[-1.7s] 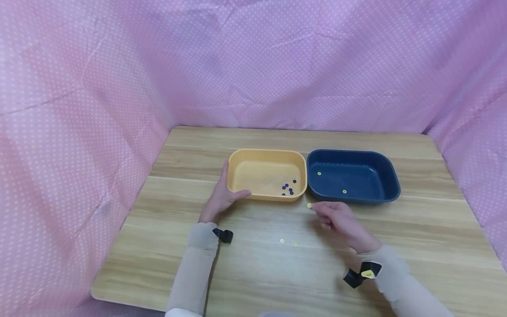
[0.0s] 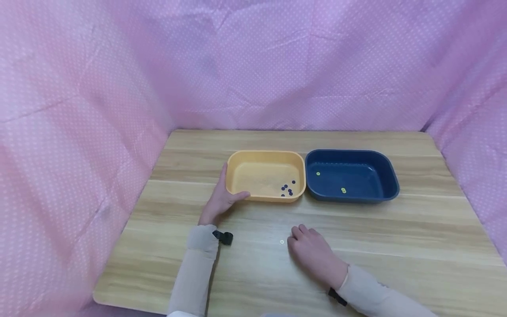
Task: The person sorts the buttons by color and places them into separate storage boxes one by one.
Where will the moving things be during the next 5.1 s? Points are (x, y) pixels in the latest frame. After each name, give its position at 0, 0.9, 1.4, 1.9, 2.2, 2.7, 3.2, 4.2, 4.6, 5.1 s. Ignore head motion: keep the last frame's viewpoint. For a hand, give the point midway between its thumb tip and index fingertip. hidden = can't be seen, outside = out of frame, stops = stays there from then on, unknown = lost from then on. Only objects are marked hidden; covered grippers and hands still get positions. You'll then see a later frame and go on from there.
small yellow button: (281, 241) hidden hidden hidden (315, 194) (338, 178) (348, 171) (336, 186) stops
small yellow button: (296, 246) (296, 246) (296, 246) (296, 246) (296, 246) (296, 246) (296, 246) (296, 246) (307, 228) (321, 204)
right hand: (291, 247) (287, 248) (286, 250) (289, 231) (315, 200) (338, 181) (348, 174) unknown

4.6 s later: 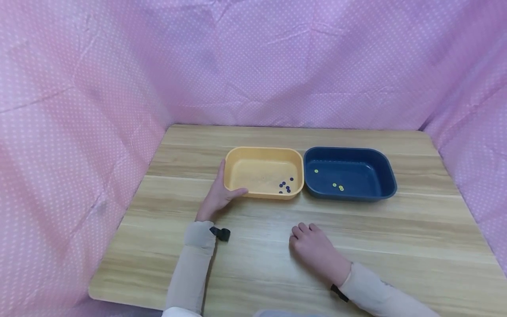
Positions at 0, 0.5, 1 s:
small yellow button: (304, 225) (319, 201) (335, 176)
right hand: (296, 243) (297, 234) (334, 180)

